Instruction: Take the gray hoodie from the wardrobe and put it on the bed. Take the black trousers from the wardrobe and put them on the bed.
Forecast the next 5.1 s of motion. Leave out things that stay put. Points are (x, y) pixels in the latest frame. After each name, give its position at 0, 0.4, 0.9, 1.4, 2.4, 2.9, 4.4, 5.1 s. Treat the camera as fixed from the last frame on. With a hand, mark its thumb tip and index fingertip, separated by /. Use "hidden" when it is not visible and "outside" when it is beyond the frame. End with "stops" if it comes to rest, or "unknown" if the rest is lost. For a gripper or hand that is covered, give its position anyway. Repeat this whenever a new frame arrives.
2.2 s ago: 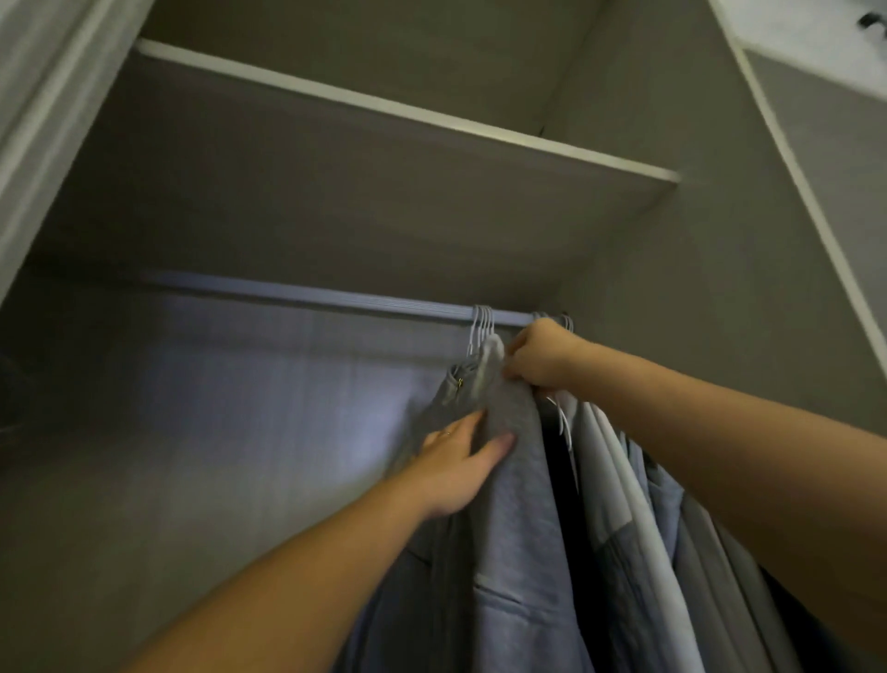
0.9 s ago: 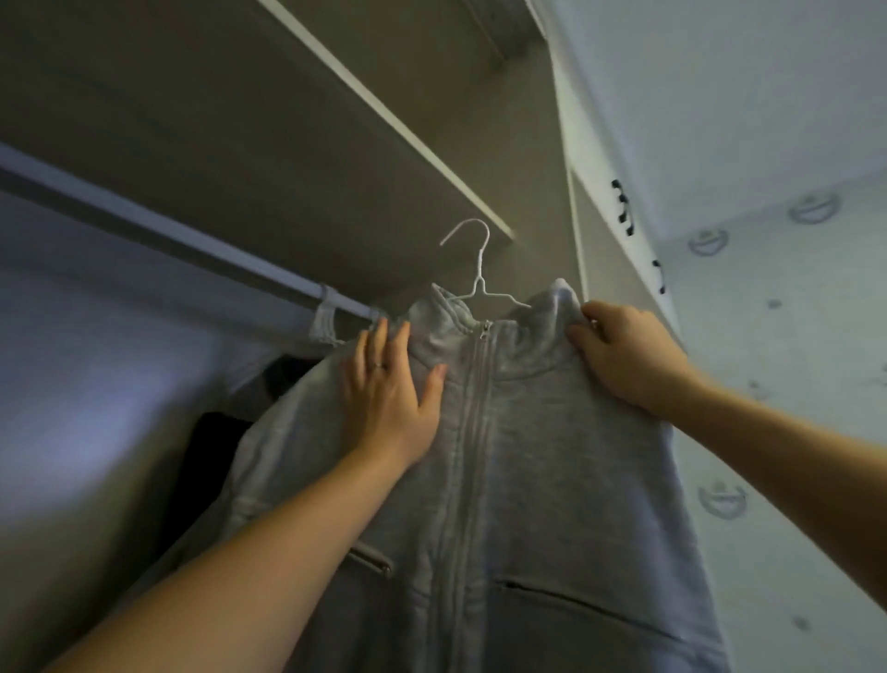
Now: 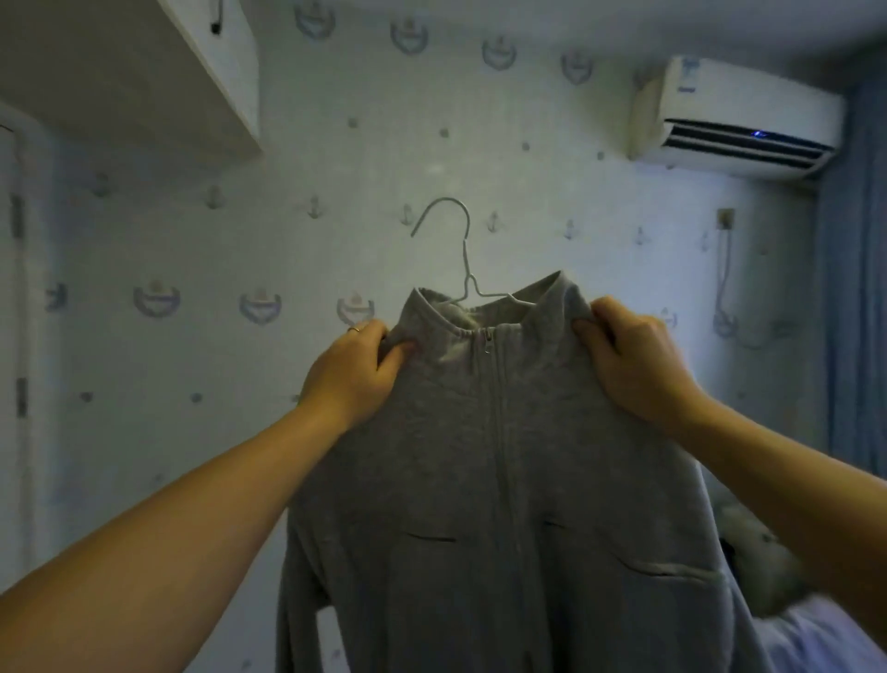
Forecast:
gray zip-up hoodie on a hanger: (506, 527) (569, 585) (570, 595) (697, 615) outside outside hidden hidden
left hand: (408, 339)/(385, 358) (510, 441)/(484, 448) (571, 502)/(552, 503) (692, 544)/(675, 540) (756, 669)/(756, 668) (768, 663)/(771, 656) unknown
right hand: (576, 318)/(583, 334) (632, 456)/(641, 462) (657, 551)/(668, 568) (783, 596)/(790, 612) outside outside unknown

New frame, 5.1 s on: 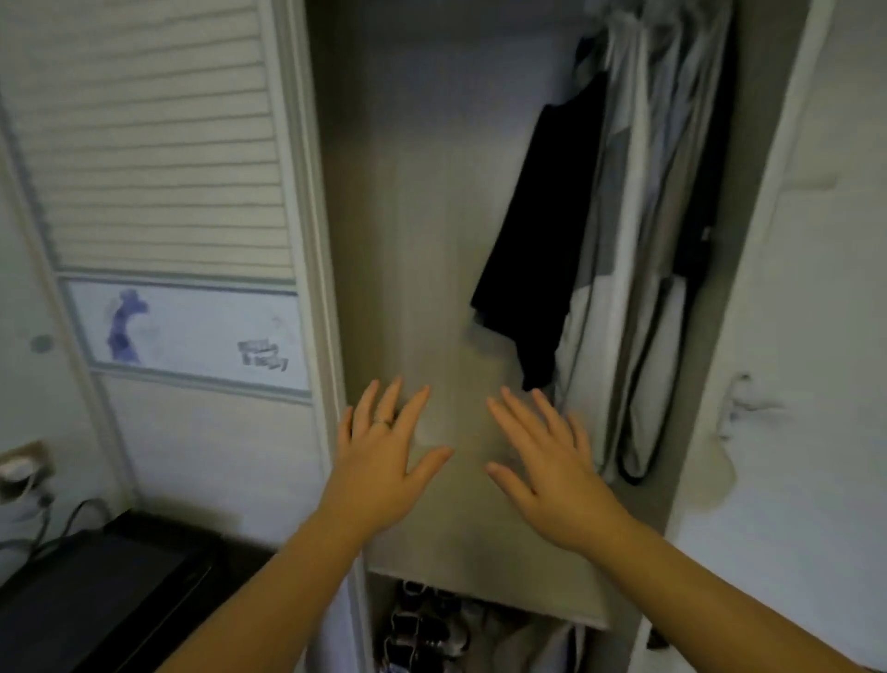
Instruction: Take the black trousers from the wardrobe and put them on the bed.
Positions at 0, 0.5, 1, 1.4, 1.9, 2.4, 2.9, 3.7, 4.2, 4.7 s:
black trousers on a hanger: (543, 229) (543, 229) (547, 206) (548, 190) (536, 181) (544, 178) (621, 160) hidden hidden hidden
left hand: (448, 446)/(426, 386) (533, 199)/(525, 153) (561, 118)/(550, 89) (568, 94)/(575, 82) (533, 81)/(553, 81) (536, 68)/(548, 49) outside unknown
right hand: (491, 462)/(493, 395) (571, 187)/(577, 126) (578, 68)/(592, 27) (566, 23)/(577, 33) (554, 2)/(542, 23) outside outside unknown

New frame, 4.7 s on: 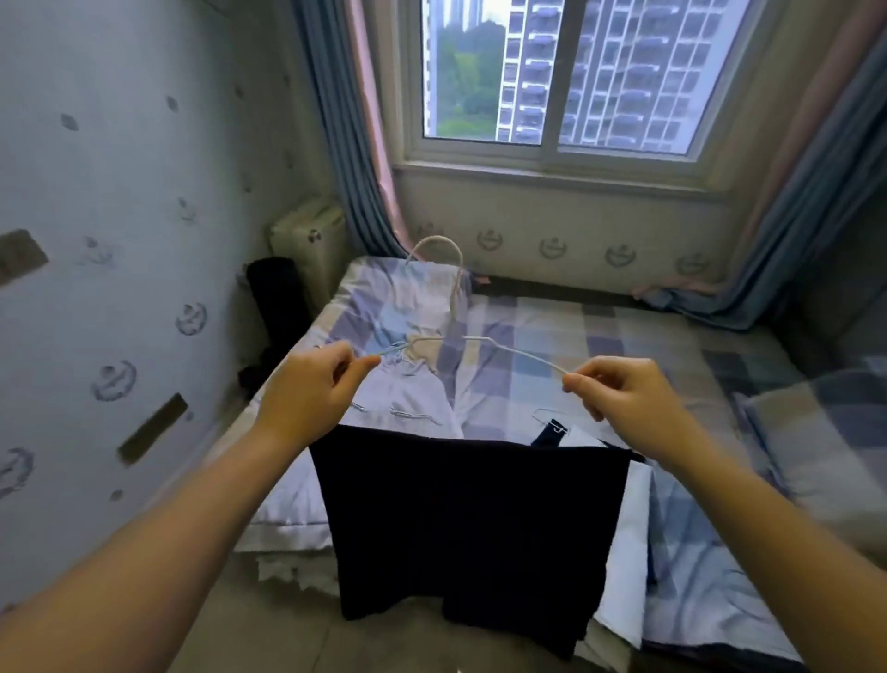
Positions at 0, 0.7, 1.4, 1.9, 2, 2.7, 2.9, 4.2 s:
black trousers on a hanger: (471, 527) (582, 491) (567, 502) (566, 496) (566, 496) (566, 496) (566, 496) hidden
left hand: (376, 357)/(338, 385) (554, 366)/(531, 373) (562, 396)/(550, 400) (575, 404)/(563, 391) (578, 404)/(566, 390) (624, 401)/(626, 379) (681, 437)/(691, 414) unknown
right hand: (566, 376)/(566, 395) (672, 417)/(673, 429) (647, 431)/(644, 437) (626, 431)/(638, 422) (626, 430)/(638, 421) (666, 433)/(699, 426) (721, 480)/(767, 477) unknown

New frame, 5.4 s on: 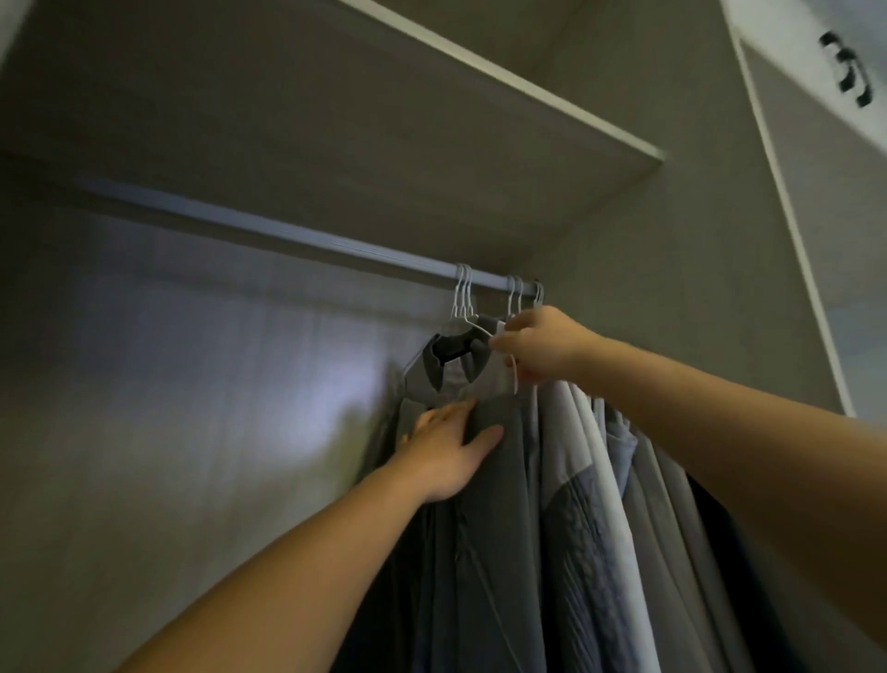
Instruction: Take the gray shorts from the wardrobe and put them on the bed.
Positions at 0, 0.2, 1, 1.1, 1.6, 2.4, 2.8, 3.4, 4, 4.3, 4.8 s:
gray denim shorts on a hanger: (464, 541) (452, 538) (444, 521) (456, 526) outside hidden hidden hidden hidden hidden hidden
left hand: (499, 422)/(477, 392) (484, 409)/(467, 388) (462, 402)/(446, 361) (460, 393)/(443, 352) (625, 371)/(591, 327) unknown
right hand: (495, 340)/(500, 347) (486, 326)/(483, 343) (485, 291)/(476, 288) (512, 299)/(499, 291) outside unknown

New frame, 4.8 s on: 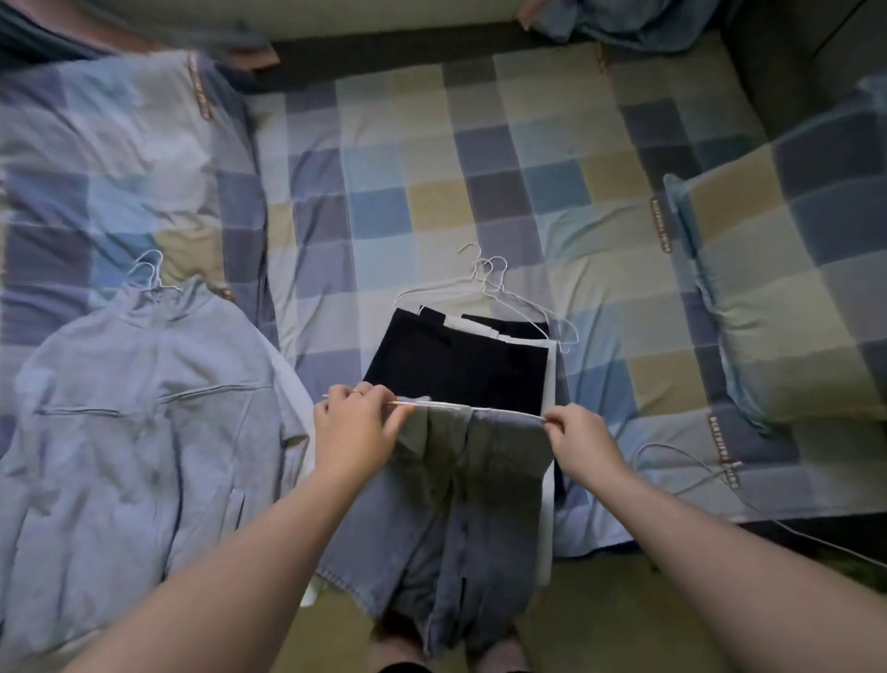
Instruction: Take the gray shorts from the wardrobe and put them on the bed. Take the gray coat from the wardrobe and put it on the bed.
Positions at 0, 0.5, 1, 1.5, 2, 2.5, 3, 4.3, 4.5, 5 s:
gray denim shorts on a hanger: (443, 520) (431, 463) stops
left hand: (407, 401)/(391, 404) (434, 376)/(419, 341) (419, 443)/(412, 384) outside/(661, 608) unknown
right hand: (548, 421)/(537, 426) (518, 408)/(543, 370) (509, 457)/(555, 416) outside unknown

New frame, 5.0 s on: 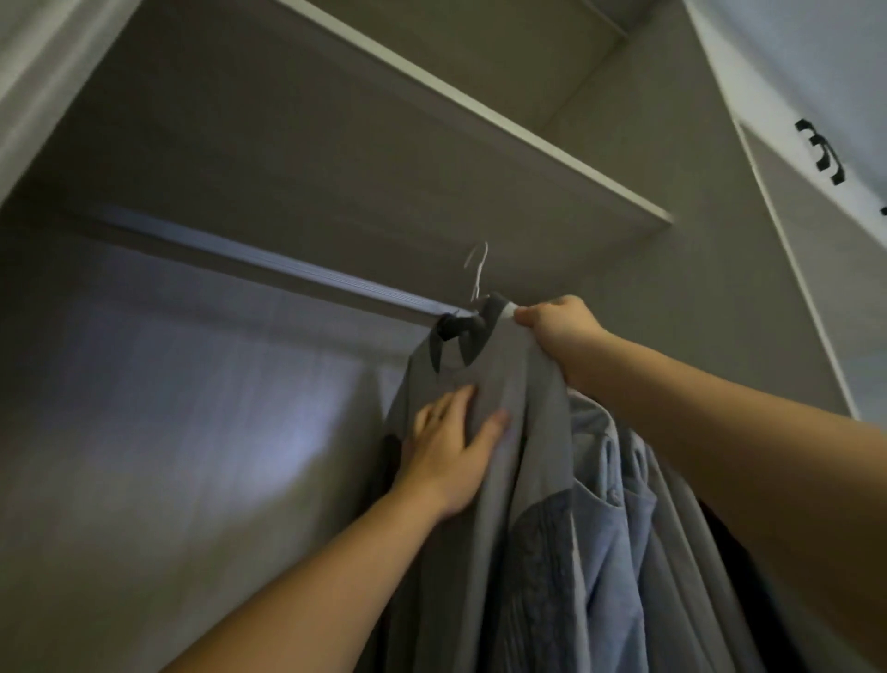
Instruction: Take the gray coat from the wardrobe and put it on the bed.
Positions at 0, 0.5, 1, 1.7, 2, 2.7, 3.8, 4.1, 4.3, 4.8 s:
gray coat with dark collar and sleeve patches on a hanger: (478, 513) (731, 601) hidden hidden hidden hidden hidden hidden hidden hidden
left hand: (499, 406)/(474, 379) (641, 388)/(581, 345) outside unknown
right hand: (515, 316)/(520, 328) (869, 347)/(863, 361) unknown

